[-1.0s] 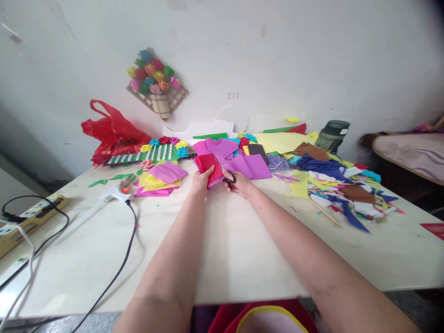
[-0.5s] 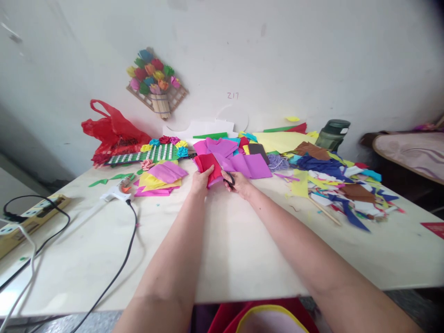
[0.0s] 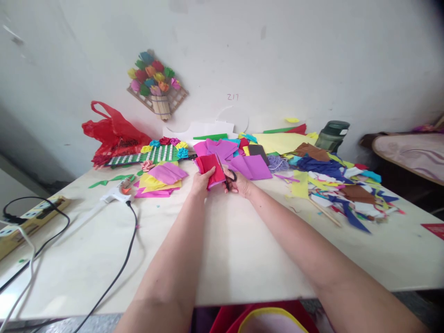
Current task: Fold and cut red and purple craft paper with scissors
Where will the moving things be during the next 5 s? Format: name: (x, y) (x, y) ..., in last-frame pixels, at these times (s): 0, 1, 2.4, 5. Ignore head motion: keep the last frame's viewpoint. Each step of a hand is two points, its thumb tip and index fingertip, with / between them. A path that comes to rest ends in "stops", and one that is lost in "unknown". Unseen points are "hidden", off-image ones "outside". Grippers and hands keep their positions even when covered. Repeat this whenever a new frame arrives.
black-handled scissors: (226, 176) (224, 174) (230, 175) (231, 200)
right hand: (223, 167)/(222, 179) (219, 169)/(220, 176) (226, 170)/(223, 177) (229, 178)/(237, 172)

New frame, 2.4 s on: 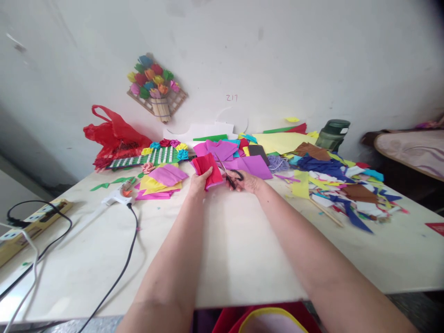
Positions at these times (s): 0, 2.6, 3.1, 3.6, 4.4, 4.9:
black-handled scissors: (229, 176) (231, 201) stops
right hand: (225, 172)/(223, 178) (229, 179)/(237, 173) (226, 183)/(226, 175) (213, 166)/(212, 162) (206, 168)/(205, 167) (205, 169)/(205, 167)

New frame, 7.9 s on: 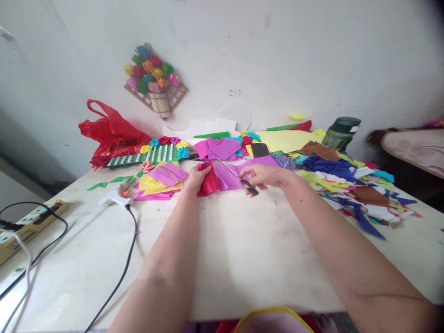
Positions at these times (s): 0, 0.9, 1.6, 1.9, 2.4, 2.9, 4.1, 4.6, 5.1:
black-handled scissors: (242, 180) (233, 183) (229, 178) stops
red paper square: (209, 180) (211, 179) (215, 177) (217, 176) stops
left hand: (213, 166)/(209, 166) (214, 165)/(211, 166) (216, 164)/(215, 164) (218, 164)/(216, 164) (219, 164)/(217, 164) (218, 163)/(216, 164) (221, 164)/(218, 165) (220, 164)/(219, 165) (223, 165)/(222, 165)
right hand: (244, 187)/(238, 182) (226, 176)/(231, 187) (225, 173)/(229, 183) (227, 170)/(229, 182) (228, 172)/(230, 183) (227, 173)/(230, 183) (228, 171)/(229, 182) (227, 172)/(229, 181) (229, 168)/(229, 181)

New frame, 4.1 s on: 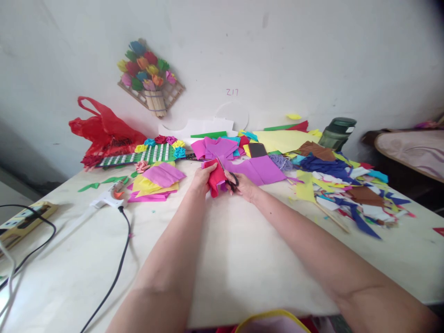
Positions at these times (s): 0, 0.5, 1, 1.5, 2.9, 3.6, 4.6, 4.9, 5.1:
left hand: (217, 165)/(215, 165) (217, 165)/(216, 165) (220, 165)/(219, 166) (220, 166)/(218, 166) (221, 167)/(220, 167) (212, 159)/(209, 160) stops
right hand: (225, 172)/(226, 183) (224, 172)/(226, 182) (226, 168)/(226, 181) (225, 170)/(226, 181) (225, 171)/(227, 180) (222, 172)/(227, 182) (221, 183)/(230, 184) stops

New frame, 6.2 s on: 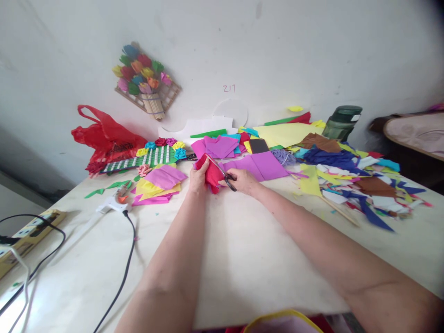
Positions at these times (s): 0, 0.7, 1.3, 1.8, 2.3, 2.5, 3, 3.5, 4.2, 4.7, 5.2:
black-handled scissors: (224, 175) (224, 174) (240, 176) (241, 185) stops
red paper square: (211, 174) (211, 173) (212, 173) (216, 172) (224, 169) (224, 167) (227, 165) (224, 167) (223, 175) (227, 178) (231, 175)
purple paper square: hidden hidden hidden (227, 184) (226, 184) (226, 185) (226, 184) (217, 154) (221, 157) (210, 169) (209, 169)
left hand: (208, 159)/(209, 160) (209, 159)/(209, 159) (209, 159)/(209, 160) (215, 157)/(213, 157) (218, 164)/(217, 163) (217, 163)/(216, 165) (224, 170)/(223, 173) (219, 170)/(209, 180) (213, 174)/(208, 181) (216, 177)/(212, 173) (200, 170)/(201, 174)
right hand: (219, 183)/(228, 182) (220, 182)/(224, 180) (235, 175)/(241, 174) (230, 165)/(232, 173) (236, 163)/(240, 171) (237, 163)/(240, 171) (237, 163)/(246, 172) (235, 163)/(244, 173) (234, 172)/(243, 183) (233, 174)/(240, 182) (237, 172)/(239, 180)

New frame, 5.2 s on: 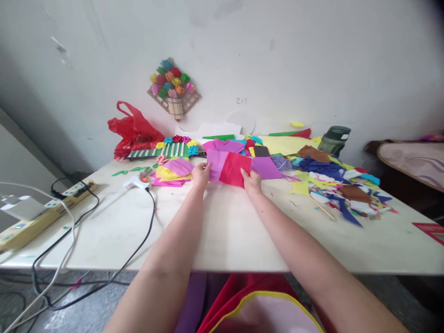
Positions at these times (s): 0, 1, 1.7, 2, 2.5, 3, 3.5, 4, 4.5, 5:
black-handled scissors: (242, 180) (242, 180) (242, 180) (242, 180) (242, 180) (243, 176) (248, 173) (252, 170) (257, 168) (255, 172)
red paper square: (235, 170) (249, 164) (254, 163) (246, 177) (238, 199) stops
long purple paper strip: (262, 168) (262, 168) (262, 168) (262, 168) (250, 168) (248, 168) (247, 167) (246, 169) (240, 172) (239, 172)
purple paper square: (216, 164) hidden (182, 166) stops
right hand: (240, 168)/(241, 175) (254, 162)/(252, 166) (260, 162)/(258, 163) (248, 174)/(247, 173) (238, 177)/(245, 183) (244, 177)/(247, 173) (249, 175)/(249, 171) (253, 170)/(253, 167) (256, 171)/(258, 167) (256, 176)/(257, 167)

